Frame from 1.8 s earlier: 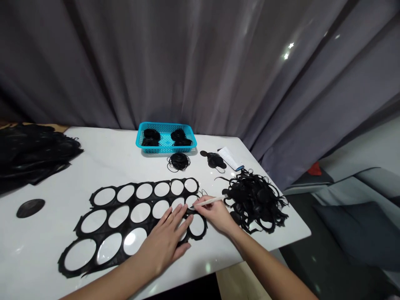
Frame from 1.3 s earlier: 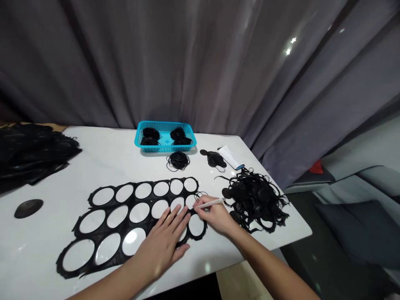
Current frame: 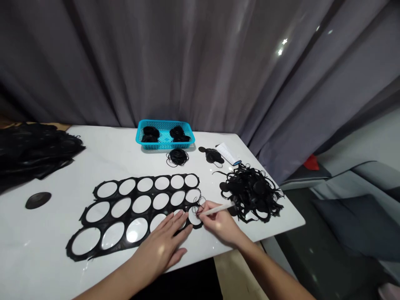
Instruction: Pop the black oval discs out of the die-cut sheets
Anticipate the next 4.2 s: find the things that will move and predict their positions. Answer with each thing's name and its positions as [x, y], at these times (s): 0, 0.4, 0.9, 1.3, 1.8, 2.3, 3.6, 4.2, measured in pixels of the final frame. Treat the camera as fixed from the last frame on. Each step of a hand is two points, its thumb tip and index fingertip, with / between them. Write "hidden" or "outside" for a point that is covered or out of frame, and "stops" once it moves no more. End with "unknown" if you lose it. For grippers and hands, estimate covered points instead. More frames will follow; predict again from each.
white pen-shaped tool: [217, 209] [211, 220] [205, 243] [218, 184] [195, 223] [190, 241] [191, 199] [205, 162]
bunch of thin black rubber rings: [198, 204] [195, 213] [195, 214] [203, 188] [179, 221] [179, 221] [178, 199] [192, 168]
left hand: [181, 245]/[194, 228] [181, 244]/[195, 227] [180, 244]/[194, 228] [176, 251]/[189, 230] [164, 256]/[176, 237] [163, 255]/[176, 237] [172, 235]/[177, 214] [170, 231]/[176, 211]
right hand: [199, 216]/[203, 219] [199, 224]/[199, 230] [197, 232]/[191, 229] [205, 188]/[210, 192] [182, 232]/[186, 236] [179, 241]/[175, 245] [179, 208]/[183, 212] [192, 166]/[198, 169]

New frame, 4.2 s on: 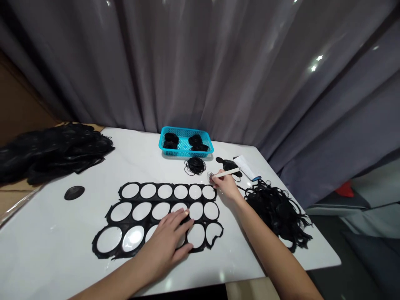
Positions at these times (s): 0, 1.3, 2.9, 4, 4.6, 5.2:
white pen-shaped tool: [226, 172] [188, 203] [216, 178] hidden [219, 188] [222, 192]
bunch of thin black rubber rings: [211, 178] [184, 191] [202, 187] hidden [190, 205] [193, 209]
left hand: [187, 241]/[193, 220] [177, 230]/[182, 210] [181, 209]/[188, 195] [184, 208]/[187, 195] [184, 202]/[194, 200] [184, 212]/[192, 203]
right hand: [212, 175]/[217, 179] [183, 198]/[182, 201] [203, 184]/[209, 182] unknown

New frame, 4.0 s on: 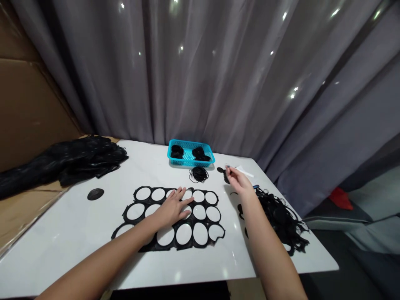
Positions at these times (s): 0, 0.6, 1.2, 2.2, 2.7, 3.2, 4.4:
white pen-shaped tool: hidden [222, 187] [224, 188] [207, 201] [202, 213] [196, 226] [200, 241]
bunch of thin black rubber rings: hidden [199, 200] [201, 202] [193, 207] [189, 211] [185, 211] [187, 231]
left hand: [190, 210]/[193, 199] [194, 198]/[201, 198] [195, 204]/[200, 200] [174, 238]/[181, 223] [176, 240]/[187, 221] [174, 242]/[186, 224] [173, 269]/[185, 251]

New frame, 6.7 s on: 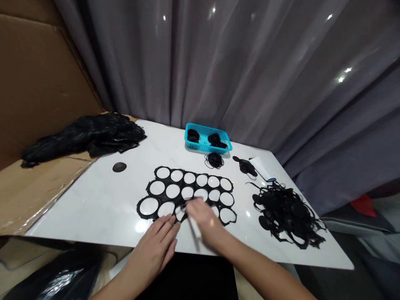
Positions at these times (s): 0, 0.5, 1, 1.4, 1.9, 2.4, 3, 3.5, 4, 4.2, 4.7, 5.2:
black die-cut rubber sheet: [187, 196] [188, 199] [187, 200] [187, 200] [188, 201] [188, 204] [188, 205] [188, 205] [188, 204] stops
white pen-shaped tool: [193, 227] [202, 187] [200, 194] [198, 201] [222, 160] [204, 174] [202, 178] [198, 187] [209, 152] [197, 159] [188, 173] [181, 184]
bunch of thin black rubber rings: [184, 208] [189, 192] [188, 192] [188, 192] [210, 161] [191, 176] [191, 178] [189, 178] [192, 162] [185, 164] [180, 173] [179, 174]
left hand: [175, 238]/[182, 225] [180, 218]/[186, 202] [180, 219]/[186, 204] [179, 219]/[186, 204] [178, 217]/[185, 204] [184, 201]/[188, 187] [184, 201]/[189, 188] [184, 201]/[188, 189] [182, 201]/[185, 185] [175, 198]/[175, 185] stops
right hand: [193, 208]/[190, 212] [191, 194]/[196, 197] [188, 199]/[191, 203] [188, 202]/[189, 207] [212, 160]/[213, 164] [193, 180]/[196, 182] [192, 183]/[196, 185] [197, 179]/[194, 180] [194, 159]/[199, 160] [184, 164]/[190, 164] [178, 181]/[181, 182] [178, 183]/[179, 186]

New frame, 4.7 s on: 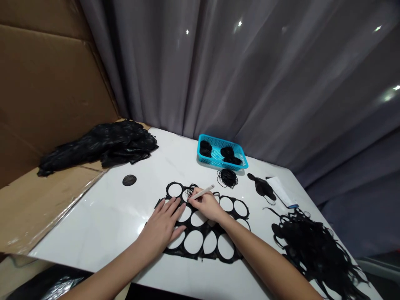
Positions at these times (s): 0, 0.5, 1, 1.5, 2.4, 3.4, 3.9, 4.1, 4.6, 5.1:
white pen-shaped tool: [201, 193] [193, 204] [207, 164] [188, 186] [210, 153] [213, 186] [222, 196] [221, 207] [225, 232] [198, 208]
bunch of thin black rubber rings: [193, 191] [191, 192] [196, 173] [178, 188] [207, 155] [196, 198] [210, 216] [210, 228] [199, 248] [193, 202]
left hand: [183, 224]/[186, 205] [184, 223]/[186, 205] [183, 223]/[184, 205] [179, 223]/[179, 205] [178, 223]/[179, 206] [197, 201]/[197, 193] [214, 217]/[205, 210] [214, 228]/[203, 217] [181, 243]/[182, 236] [165, 231]/[168, 212]
right hand: [190, 200]/[193, 202] [190, 203]/[190, 206] [196, 171]/[200, 173] [177, 196]/[182, 197] [203, 154]/[204, 158] [199, 200]/[205, 198] [214, 213]/[215, 206] [215, 226]/[214, 217] [217, 236]/[219, 231] [181, 217]/[186, 219]

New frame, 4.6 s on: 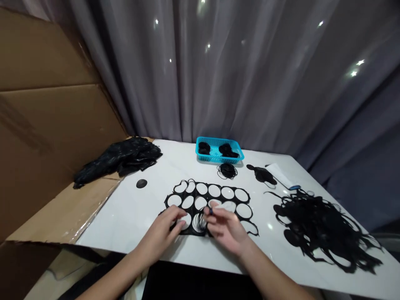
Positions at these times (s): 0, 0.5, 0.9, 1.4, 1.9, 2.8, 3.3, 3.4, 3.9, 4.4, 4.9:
white pen-shaped tool: [220, 207] [199, 196] [197, 199] [209, 167] [185, 185] [183, 187] [199, 181] [192, 195] [192, 211] [190, 230] [200, 175]
bunch of thin black rubber rings: [200, 221] [195, 191] [195, 192] [204, 169] [174, 196] [183, 174] [186, 193] [181, 203] [184, 206] [181, 204] [187, 186]
left hand: [186, 219]/[187, 216] [176, 219]/[177, 204] [182, 225]/[184, 213] [180, 230]/[185, 216] [175, 223]/[173, 209] [176, 225]/[174, 210] [174, 234]/[178, 223] [177, 242]/[180, 227] [177, 244]/[182, 227] [176, 243]/[181, 228] [168, 246]/[178, 234]
right hand: [212, 209]/[216, 208] [186, 205]/[191, 206] [186, 205]/[189, 208] [203, 171]/[203, 173] [174, 196]/[178, 196] [182, 185]/[182, 187] [185, 191]/[191, 193] [181, 204]/[187, 204] [182, 221]/[186, 224] [188, 209]/[186, 213] [187, 182]/[192, 184]

